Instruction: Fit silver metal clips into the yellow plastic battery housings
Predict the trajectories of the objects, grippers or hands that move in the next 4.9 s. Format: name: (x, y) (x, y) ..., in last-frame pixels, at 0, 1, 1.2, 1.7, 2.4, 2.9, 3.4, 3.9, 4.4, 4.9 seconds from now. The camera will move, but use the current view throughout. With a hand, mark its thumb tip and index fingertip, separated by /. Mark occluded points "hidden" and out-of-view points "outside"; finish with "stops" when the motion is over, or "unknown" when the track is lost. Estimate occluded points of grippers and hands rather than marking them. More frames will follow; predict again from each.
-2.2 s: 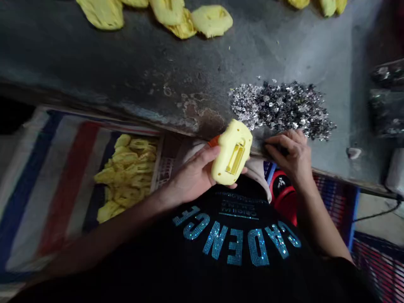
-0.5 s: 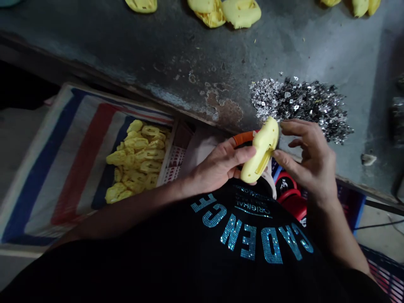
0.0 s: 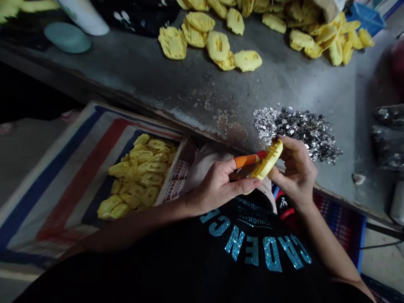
yellow plastic battery housing: (247, 60) (245, 68) (251, 77) (239, 166) (276, 174) (268, 169) (271, 180) (264, 181) stops
small silver metal clip: hidden hidden hidden hidden (321, 166) (317, 167) (291, 168) (281, 166) stops
left hand: (260, 184)/(262, 158) (161, 150)/(156, 148) (189, 134)/(197, 134) (236, 137)/(248, 150) (261, 160)/(276, 161) (265, 152)/(271, 163) (272, 162)/(278, 167) (268, 161)/(276, 164) (269, 162)/(277, 165) (268, 159)/(277, 163)
right hand: (264, 165)/(275, 139) (249, 82)/(242, 63) (254, 92)/(250, 68) (245, 171)/(235, 145) (326, 172)/(324, 166) (318, 170)/(317, 172) (290, 173)/(293, 171) (283, 173)/(279, 168) (284, 175)/(278, 169) (286, 174)/(279, 165)

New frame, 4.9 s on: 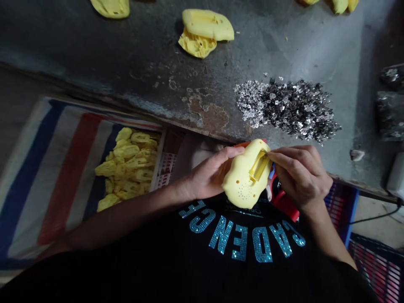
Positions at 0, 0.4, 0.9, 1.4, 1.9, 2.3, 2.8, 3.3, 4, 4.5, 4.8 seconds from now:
yellow plastic battery housing: (248, 173) (251, 172) (252, 179) (215, 135) (228, 140) (239, 146) (244, 160) (245, 164) (246, 162) (247, 163) (251, 161)
small silver metal clip: hidden hidden hidden hidden hidden hidden (269, 152) (258, 154) (258, 156) stops
left hand: (250, 146)/(265, 148) (259, 162)/(263, 145) (257, 181)/(260, 165) (222, 177)/(223, 119) (220, 140)/(233, 123) (233, 143)/(248, 132) (238, 144)/(261, 143) (237, 146)/(260, 150) (240, 146)/(260, 140) (240, 151)/(255, 142) (254, 169)/(251, 132)
right hand: (275, 161)/(264, 153) (264, 162)/(265, 150) (263, 166)/(266, 152) (254, 137)/(251, 133) (280, 144)/(274, 141) (287, 146)/(282, 143) (271, 158)/(272, 157) (259, 160)/(255, 162) (265, 159)/(258, 163) (265, 159)/(261, 162) (254, 158)/(262, 160)

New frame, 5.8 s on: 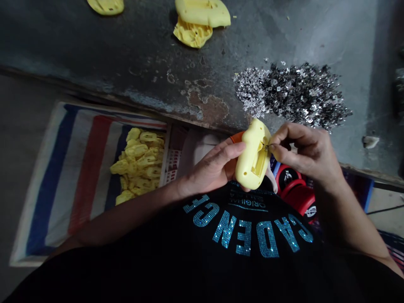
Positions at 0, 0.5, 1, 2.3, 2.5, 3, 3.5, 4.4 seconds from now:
yellow plastic battery housing: (253, 154) (253, 154) (252, 155) (260, 150) (263, 151) (221, 140) (230, 141) (248, 157)
small silver metal clip: hidden hidden hidden hidden hidden hidden (269, 144) (255, 143)
left hand: (248, 141)/(264, 136) (246, 141)/(260, 140) (244, 139)/(269, 141) (256, 170)/(258, 140) (253, 168)/(258, 148) (207, 135)/(216, 104) (220, 135)/(231, 119) (235, 146)/(255, 139)
right hand: (261, 152)/(275, 153) (264, 151)/(272, 152) (267, 154)/(255, 151) (256, 150)/(266, 123) (261, 150)/(275, 123) (270, 123)/(263, 119) (273, 142)/(271, 144) (256, 143)/(257, 145)

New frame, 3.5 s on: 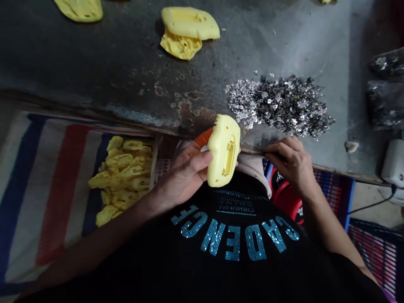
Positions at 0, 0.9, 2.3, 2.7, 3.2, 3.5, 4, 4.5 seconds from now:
yellow plastic battery housing: (223, 151) (243, 167) (244, 161) (239, 158) (186, 149) (113, 169) hidden hidden
yellow plastic battery housing: (190, 23) (190, 23) (190, 23) (190, 23) (190, 23) (195, 31) (178, 96) (264, 159)
small silver metal clip: (263, 153) (251, 158) hidden hidden hidden hidden hidden hidden
left hand: (215, 153)/(225, 132) (231, 163)/(249, 151) (245, 175)/(242, 147) (230, 178)/(233, 150) (150, 157)/(157, 151) unknown
right hand: (267, 151)/(264, 153) (251, 158)/(253, 160) (247, 163)/(245, 137) (237, 156)/(241, 133) (187, 113)/(171, 94) (196, 46)/(191, 18) (187, 129)/(166, 72) (260, 186)/(255, 145)

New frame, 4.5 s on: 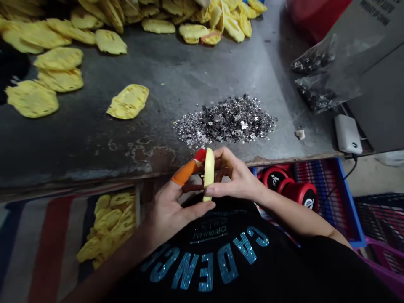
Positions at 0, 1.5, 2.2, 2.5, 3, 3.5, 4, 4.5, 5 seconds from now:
yellow plastic battery housing: (209, 174) hidden (197, 198) (196, 198) (190, 198) (179, 204) stops
small silver metal clip: hidden (263, 145) (210, 175) (209, 176) (212, 175) (213, 174) (216, 174) (217, 175) (213, 175)
right hand: (196, 201)/(204, 164) (263, 149)/(263, 150) (217, 178)/(207, 181) (218, 180)/(203, 182) (223, 177)/(207, 178) (222, 176)/(210, 177) (217, 178)/(222, 181) (216, 177)/(223, 179) (221, 173)/(210, 176)

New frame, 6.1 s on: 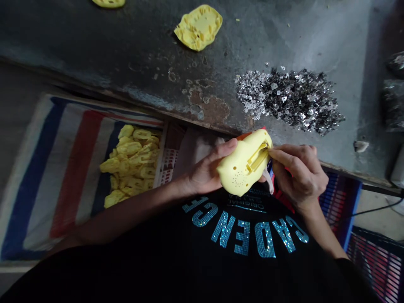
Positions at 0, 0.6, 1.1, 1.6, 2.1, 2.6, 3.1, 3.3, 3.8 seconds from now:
yellow plastic battery housing: (244, 162) (245, 162) (254, 161) (260, 171) (259, 170) (229, 147) (223, 132) (231, 134) (233, 139)
left hand: (239, 135)/(270, 137) (239, 139)/(267, 134) (257, 165)/(262, 130) (265, 199)/(278, 146) (260, 205)/(272, 146) (230, 182)/(234, 119) (204, 114)/(238, 114) (223, 119)/(243, 118) (218, 122)/(239, 117)
right hand: (274, 156)/(267, 153) (269, 156)/(268, 139) (265, 155)/(269, 136) (274, 163)/(278, 142) (270, 159)/(275, 143) (239, 163)/(236, 157) (280, 134)/(278, 132) (281, 128)/(276, 125) (277, 129)/(275, 134)

